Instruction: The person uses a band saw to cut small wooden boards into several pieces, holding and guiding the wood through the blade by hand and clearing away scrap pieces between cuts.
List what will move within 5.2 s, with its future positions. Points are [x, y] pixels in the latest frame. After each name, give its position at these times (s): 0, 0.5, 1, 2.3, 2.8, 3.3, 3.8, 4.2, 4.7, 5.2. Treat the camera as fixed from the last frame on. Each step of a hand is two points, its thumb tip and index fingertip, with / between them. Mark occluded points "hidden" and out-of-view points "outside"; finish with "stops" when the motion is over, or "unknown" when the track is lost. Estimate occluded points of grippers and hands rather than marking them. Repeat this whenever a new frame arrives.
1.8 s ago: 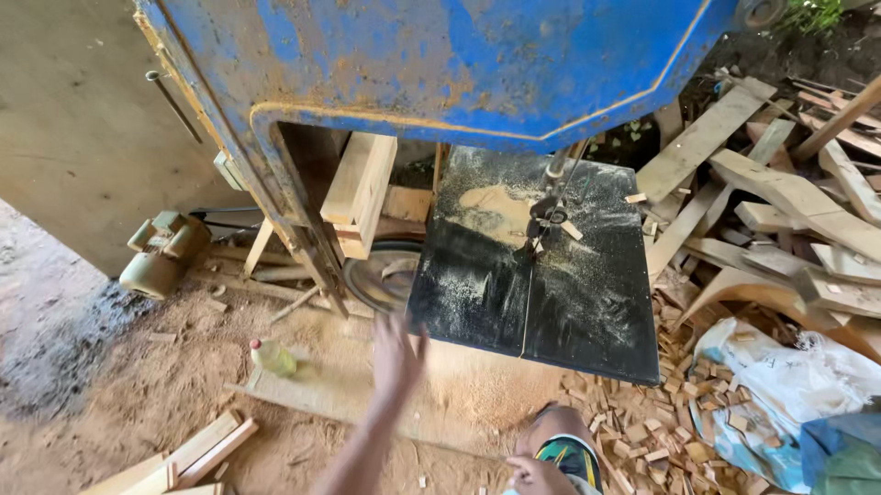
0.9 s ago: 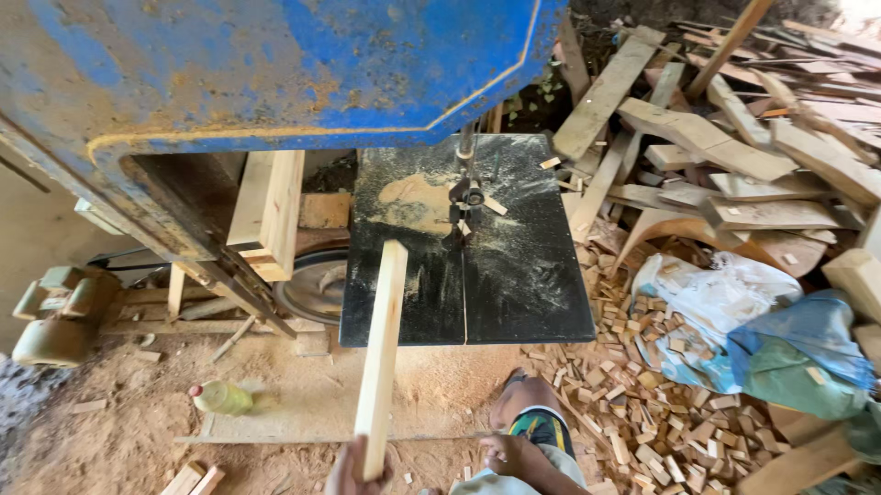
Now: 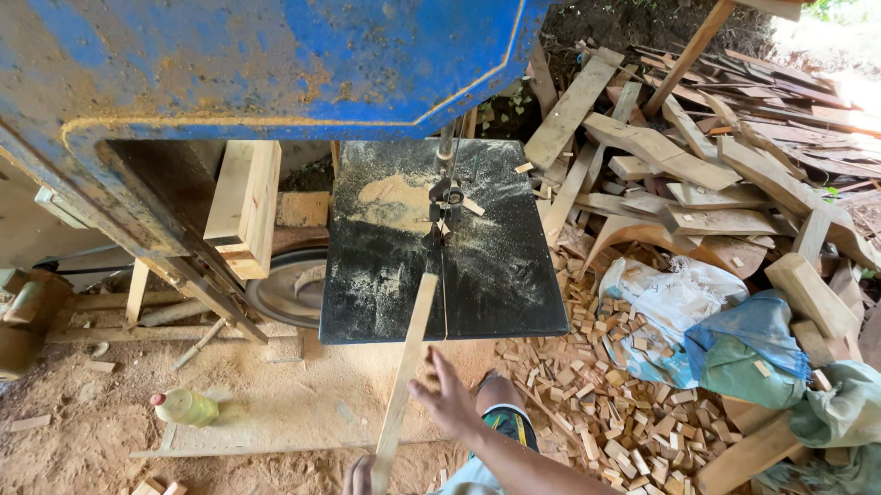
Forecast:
long pale wooden board: [405, 378] [463, 333] [539, 304] [523, 250] [525, 246] [526, 237] [524, 236] [529, 233] [540, 242] [517, 268]
left hand: [387, 437]/[382, 426] [396, 377]/[403, 349] [438, 297]/[433, 289] [438, 258]/[437, 257] [441, 256]/[439, 255] [437, 257]/[436, 255] [436, 256]/[437, 255] [430, 252]/[432, 249] [359, 329]/[358, 323] [395, 400]/[381, 389]
right hand: [411, 381]/[433, 347] [449, 365]/[449, 317] [489, 309]/[485, 282] [482, 262]/[477, 242] [484, 259]/[478, 239] [482, 251]/[474, 231] [483, 249]/[474, 230] [478, 240]/[474, 221] [525, 253]/[516, 220] [506, 277]/[507, 249]

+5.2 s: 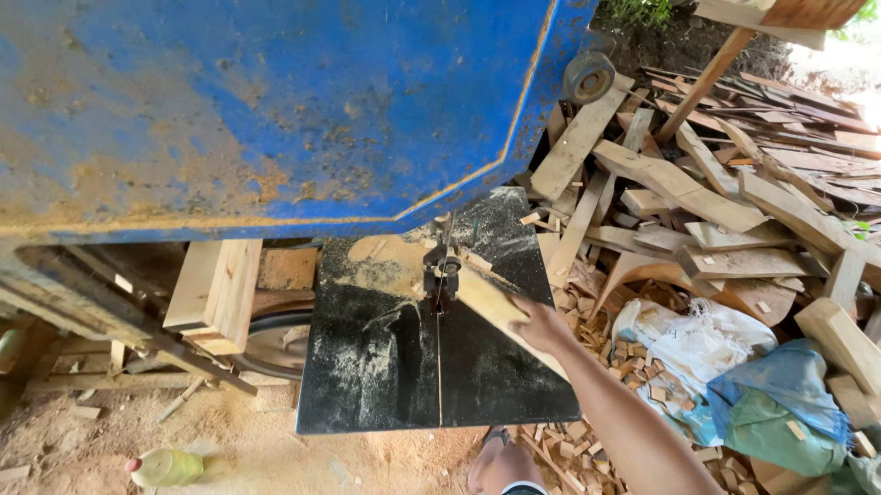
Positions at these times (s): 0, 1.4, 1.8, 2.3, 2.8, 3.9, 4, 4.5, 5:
long pale wooden board: [516, 320] [529, 354] [527, 315] [526, 312] [527, 304] [524, 295] [525, 293] [538, 298] [520, 306]
left hand: [383, 468]/[369, 452] [427, 365]/[423, 359] [431, 318]/[428, 317] [430, 310]/[427, 310] [434, 307]/[430, 307] [430, 301]/[425, 304] [430, 300]/[427, 301] [371, 301]/[369, 293] [375, 481]/[369, 472]
right hand: [504, 329]/[505, 297] [491, 363]/[491, 338] [491, 322]/[492, 299] [487, 316]/[490, 294] [489, 311]/[491, 290] [486, 302]/[488, 281] [485, 300]/[487, 279] [486, 286]/[495, 268] [479, 304]/[478, 274]

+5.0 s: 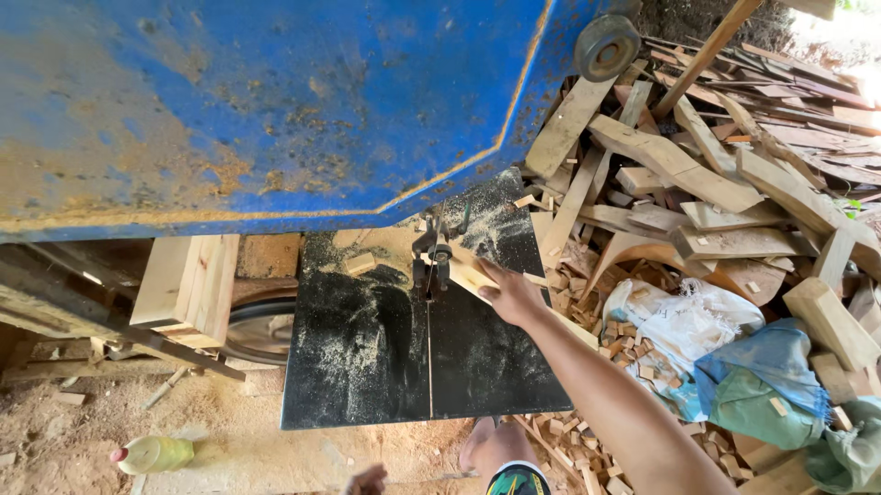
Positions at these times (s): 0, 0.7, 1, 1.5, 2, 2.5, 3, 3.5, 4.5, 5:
long pale wooden board: [523, 296] [502, 402] [426, 416] [419, 393] [426, 379] [428, 374] [428, 370] [430, 367] stops
left hand: [370, 468]/[364, 459] [428, 492]/[415, 455] outside/[412, 467] outside/[391, 435] [421, 494]/[399, 427] [423, 492]/[401, 421] [424, 491]/[403, 422] [427, 489]/[403, 421] [433, 488]/[415, 417] [435, 484]/[416, 415]
right hand: [481, 293]/[480, 261] [488, 369]/[513, 325] [398, 407]/[447, 356] [410, 376]/[444, 326] [419, 368]/[444, 322] [427, 359]/[446, 319] [431, 355]/[447, 317] [432, 354]/[447, 317] [440, 349]/[450, 316] [441, 348]/[448, 316]

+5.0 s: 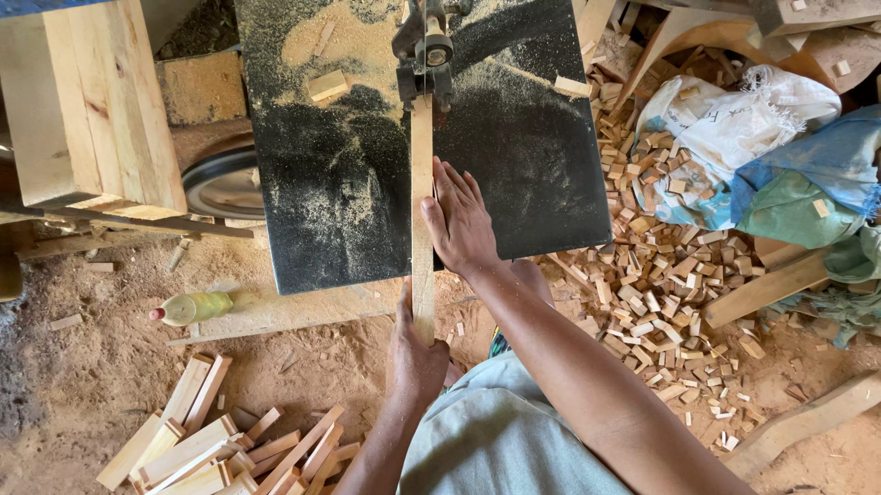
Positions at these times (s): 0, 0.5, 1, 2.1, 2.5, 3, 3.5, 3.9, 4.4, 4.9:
long pale wooden board: [423, 217] [420, 216] [416, 215] [422, 240] [426, 229] [427, 224] stops
right hand: [427, 200]/[438, 156] [428, 198]/[439, 155] [425, 200]/[435, 156] [422, 228]/[442, 175] [402, 229]/[448, 162] [407, 224]/[447, 159] [409, 224]/[447, 158] [408, 222]/[447, 155] stops

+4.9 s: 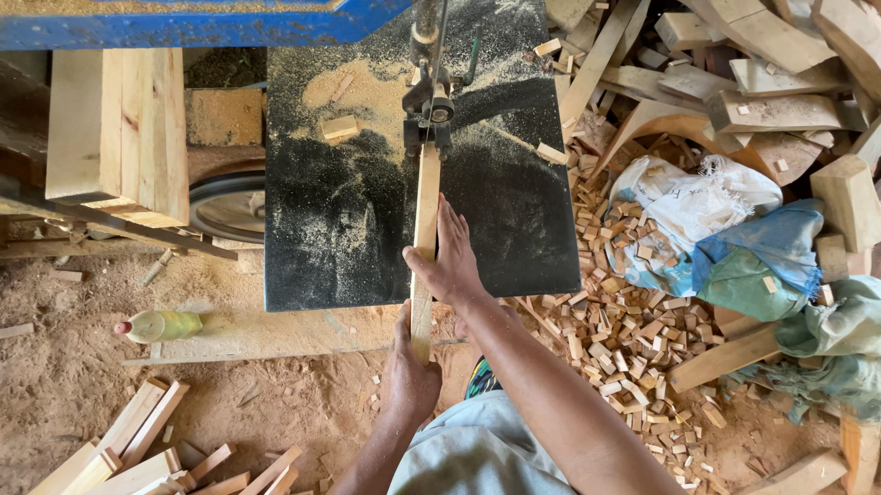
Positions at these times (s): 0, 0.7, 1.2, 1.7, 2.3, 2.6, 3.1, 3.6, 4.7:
long pale wooden board: [424, 252] [422, 249] [415, 291] [341, 242] [298, 180] [303, 162] [308, 149] [308, 143] [304, 155]
left hand: [424, 367]/[401, 303] [424, 363]/[399, 300] [410, 409]/[385, 342] [267, 267]/[286, 231] [350, 192]/[352, 175] [359, 181]/[355, 161] [364, 174]/[360, 152] [365, 171]/[361, 146] [367, 171]/[366, 142]
right hand: [410, 249]/[447, 194] [408, 246]/[446, 191] [410, 285]/[441, 230] [507, 240]/[525, 213] [502, 238]/[513, 214] stops

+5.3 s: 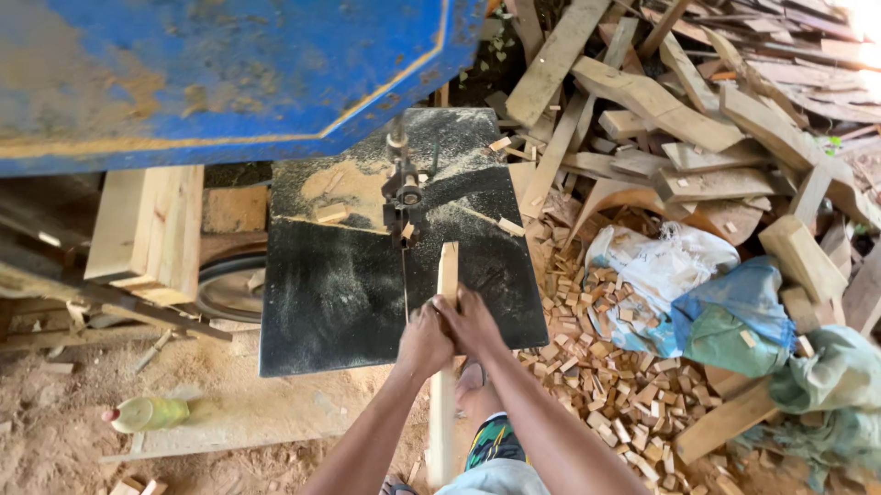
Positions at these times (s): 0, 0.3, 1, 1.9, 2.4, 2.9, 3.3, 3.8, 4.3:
long pale wooden board: [445, 360] [501, 304] [498, 259] [496, 256] [496, 254] [497, 252] [496, 252] [496, 263] [520, 340]
small thin wooden offcut: hidden hidden hidden hidden hidden hidden hidden [404, 232] [392, 267]
left hand: [441, 330]/[434, 308] [425, 323]/[432, 313] [406, 245]/[404, 242] [402, 240]/[402, 238] [403, 240]/[401, 236] [403, 238]/[401, 235] [403, 236]/[400, 234] [360, 253]/[355, 236] [370, 302]/[393, 282]
right hand: [439, 298]/[458, 284] [451, 294]/[438, 256] [446, 258]/[441, 228] [444, 252]/[438, 222] [444, 252]/[438, 221] [444, 249]/[439, 220] [445, 248]/[439, 218] [443, 273]/[431, 242] [459, 340]/[450, 300]

